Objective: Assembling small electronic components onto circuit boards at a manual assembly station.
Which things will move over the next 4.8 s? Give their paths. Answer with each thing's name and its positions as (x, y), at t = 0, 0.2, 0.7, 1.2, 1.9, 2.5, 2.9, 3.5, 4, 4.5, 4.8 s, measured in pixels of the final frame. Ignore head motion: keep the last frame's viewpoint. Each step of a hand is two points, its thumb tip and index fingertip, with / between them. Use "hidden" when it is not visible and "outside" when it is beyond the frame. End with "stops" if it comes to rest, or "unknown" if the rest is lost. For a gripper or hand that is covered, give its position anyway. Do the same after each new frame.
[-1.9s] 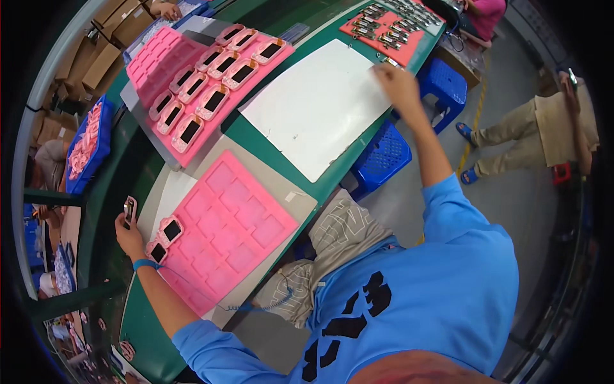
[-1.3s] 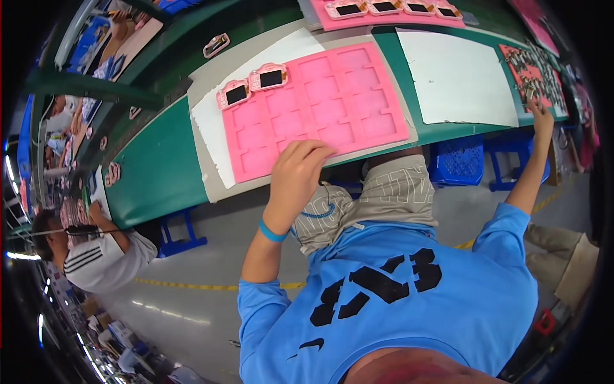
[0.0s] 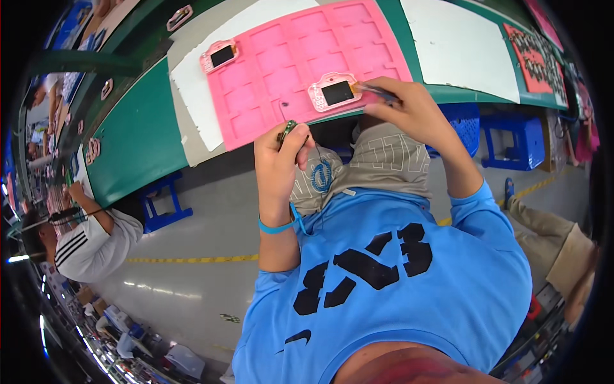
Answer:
pink toy casing with screen: (335, 92) (350, 92) (350, 92) (350, 92) (350, 92) (350, 92) (350, 92) (350, 92) (345, 86) (343, 86) (342, 78)
green circuit board with battery: (287, 132) (332, 100) (360, 60) (357, 63) (357, 65) (362, 79) (358, 82) (372, 85) (351, 79) (338, 82) (337, 73)
metal tweezers: (374, 91) (395, 93) (378, 111) (371, 127) (369, 126) (358, 114) (363, 120) (383, 107) (350, 86) (357, 87) (386, 71)
left hand: (297, 127)/(308, 141) (335, 110)/(338, 123) (351, 84)/(347, 78) (345, 86)/(341, 77) (345, 89)/(343, 76) (335, 107)/(335, 98) (338, 109)/(338, 100) (339, 80)/(342, 79) (328, 90)/(317, 65) (340, 106)/(330, 66) (337, 99)/(319, 63)
right hand: (378, 108)/(374, 105) (396, 110)/(387, 116) (378, 112)/(374, 127) (366, 117)/(368, 135) (362, 114)/(365, 134) (363, 121)/(354, 131) (362, 125)/(355, 123) (385, 119)/(376, 120) (355, 95)/(344, 74) (357, 96)/(350, 77) (373, 87)/(372, 64)

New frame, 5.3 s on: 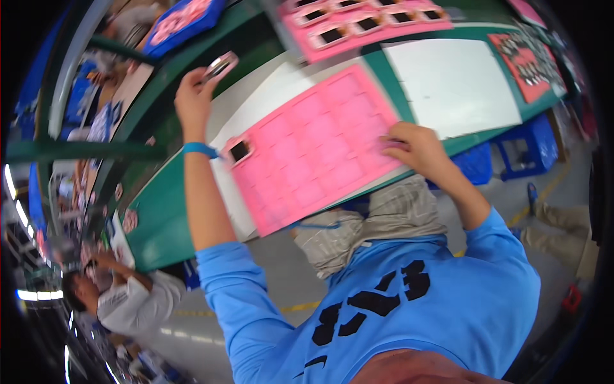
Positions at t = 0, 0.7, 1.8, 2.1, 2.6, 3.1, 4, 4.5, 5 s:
pink toy casing with screen: (220, 67) (183, 142) stops
pink toy casing with screen: (239, 151) (238, 140) (310, 166) (310, 166) (310, 166) (313, 161) stops
green circuit board with battery: (220, 67) (197, 154) stops
green circuit board with battery: hidden hidden hidden (506, 71) (435, 100) (429, 100) (357, 178) (315, 197) (299, 173)
green circuit board with battery: hidden hidden hidden hidden (453, 95) (446, 96) (402, 155) (399, 139) (402, 140)
metal tweezers: (393, 144) (426, 124) (517, 80) (494, 92) (425, 128) (447, 96) (427, 117) (414, 131) (459, 105)
red foam sheet with circuit boards: (520, 65) (520, 65) (522, 59) (515, 66) (460, 88) (445, 100) stops
left hand: (214, 86)/(204, 77) (240, 161)/(225, 139) (440, 182)/(437, 139) (473, 161)/(463, 123) (439, 189)/(443, 169) (325, 182)/(321, 168) (363, 177)/(373, 176) (322, 189)/(335, 199) (316, 170)/(311, 170)
right hand: (390, 151)/(389, 137) (421, 129)/(421, 127) (520, 84)/(522, 79) (507, 92)/(509, 86) (431, 130)/(434, 120) (440, 112)/(442, 101) (402, 179)/(398, 162) (407, 147)/(404, 132) (433, 122)/(429, 115)

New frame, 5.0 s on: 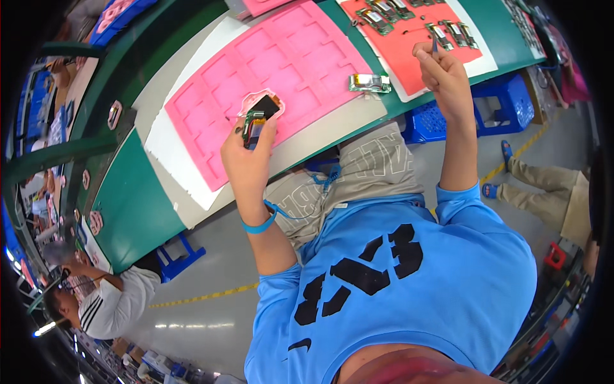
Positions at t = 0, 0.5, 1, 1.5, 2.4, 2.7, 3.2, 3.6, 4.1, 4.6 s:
green circuit board with battery: (252, 128) (251, 126) (230, 141) (262, 96) (252, 108) (251, 107) (237, 127) (253, 127) stops
green circuit board with battery: (369, 84) (382, 63) (410, 58) stops
metal tweezers: (435, 46) (407, 61) (424, 64) (325, 107) (298, 126) (297, 125) (291, 119) (293, 127) stops
left hand: (270, 122)/(266, 123) (266, 120)/(263, 122) (244, 127)/(247, 126) (278, 95)/(260, 90) (268, 107)/(248, 87) (268, 107)/(248, 88) (253, 119)/(248, 108) (258, 122)/(259, 112) stops
right hand: (405, 63)/(399, 56) (392, 70)/(391, 66) (415, 68)/(420, 66) (328, 109)/(325, 119) (291, 118)/(294, 135) (291, 120)/(295, 136) (290, 120)/(293, 135) (293, 132)/(288, 137) (294, 134)/(283, 133) (295, 134)/(284, 134)

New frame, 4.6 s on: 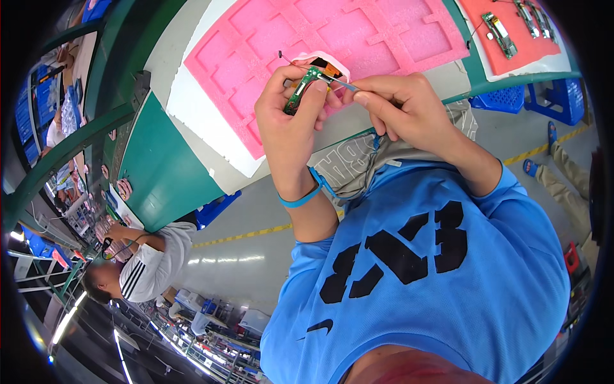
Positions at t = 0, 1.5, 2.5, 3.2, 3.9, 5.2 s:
pink toy casing with screen: (323, 69) (323, 69) (323, 69) (323, 69) (354, 71) (352, 77)
green circuit board with battery: (305, 88) (322, 87) (366, 102) (326, 122) (339, 103) (336, 90)
metal tweezers: (359, 91) (355, 89) (366, 87) (349, 88) (367, 61) (385, 64)
left hand: (318, 83)/(313, 73) (309, 77)/(310, 67) (299, 45)/(338, 45) (298, 87)/(321, 56) (354, 88)/(325, 35) (361, 91)/(328, 40)
right hand: (362, 103)/(346, 100) (361, 99)/(350, 103) (391, 91)/(370, 72) (359, 95)/(340, 71) (372, 73)/(353, 51) (394, 70)/(365, 45)

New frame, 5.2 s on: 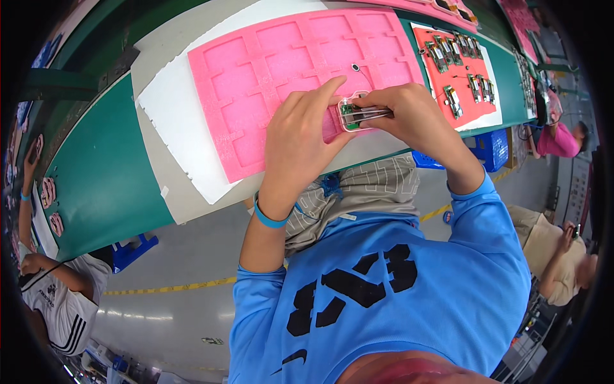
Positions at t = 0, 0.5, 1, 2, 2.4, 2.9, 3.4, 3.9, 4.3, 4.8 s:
pink toy casing with screen: (362, 112) (355, 108) outside (131, 37) stops
green circuit board with battery: (361, 115) (353, 105) outside outside stops
metal tweezers: (368, 113) (367, 110) outside hidden hidden outside outside (468, 19) (420, 74) (457, 90)
pink foam tray: (302, 84) (302, 84) (302, 84) outside outside outside outside outside hidden hidden
pink foam tray of toy casings: (432, 10) (432, 10) (432, 10) (432, 10) (432, 10) (432, 10) outside (420, 10) (321, 95) (313, 88)
left hand: (346, 131)/(342, 80) (349, 126)/(337, 71) (358, 133)/(356, 111) (320, 161)/(322, 156) (367, 182)/(373, 168) outside outside outside/(294, 6) (196, 153)/(196, 144) (401, 220)/(404, 206)
right hand: (373, 119)/(357, 95) (372, 130)/(350, 92) outside outside outside outside/(456, 6) outside/(449, 8) (458, 12)/(455, 22) (420, 80)/(422, 87) (445, 100)/(449, 103)

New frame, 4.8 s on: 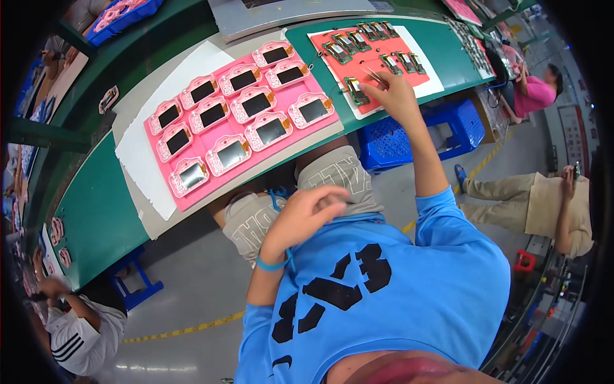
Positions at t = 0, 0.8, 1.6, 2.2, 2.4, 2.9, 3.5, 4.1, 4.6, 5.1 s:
green circuit board with battery: (357, 91) (283, 167) (296, 108) (286, 112) (287, 113) (281, 115) (298, 135) (298, 134) (304, 124) (311, 119)
metal tweezers: (374, 76) hidden (352, 121) (335, 125) (333, 124) (332, 122) (334, 131) (334, 134) (343, 128) (327, 109)
left hand: (339, 210)/(343, 198) (285, 158)/(301, 154) (326, 105)/(308, 104) (316, 107)/(308, 102) (315, 107)/(308, 101) (310, 110)/(304, 103) (318, 126)/(314, 123) (321, 126)/(318, 125) (328, 109)/(324, 115) (310, 103)/(302, 99)
right hand: (364, 89)/(373, 91) (334, 172)/(320, 161) (357, 120)/(345, 128) (338, 125)/(336, 142) (337, 124)/(335, 140) (336, 125)/(336, 142) (337, 136)/(330, 144) (339, 139)/(332, 143) (358, 137)/(349, 131) (331, 115)/(320, 99)

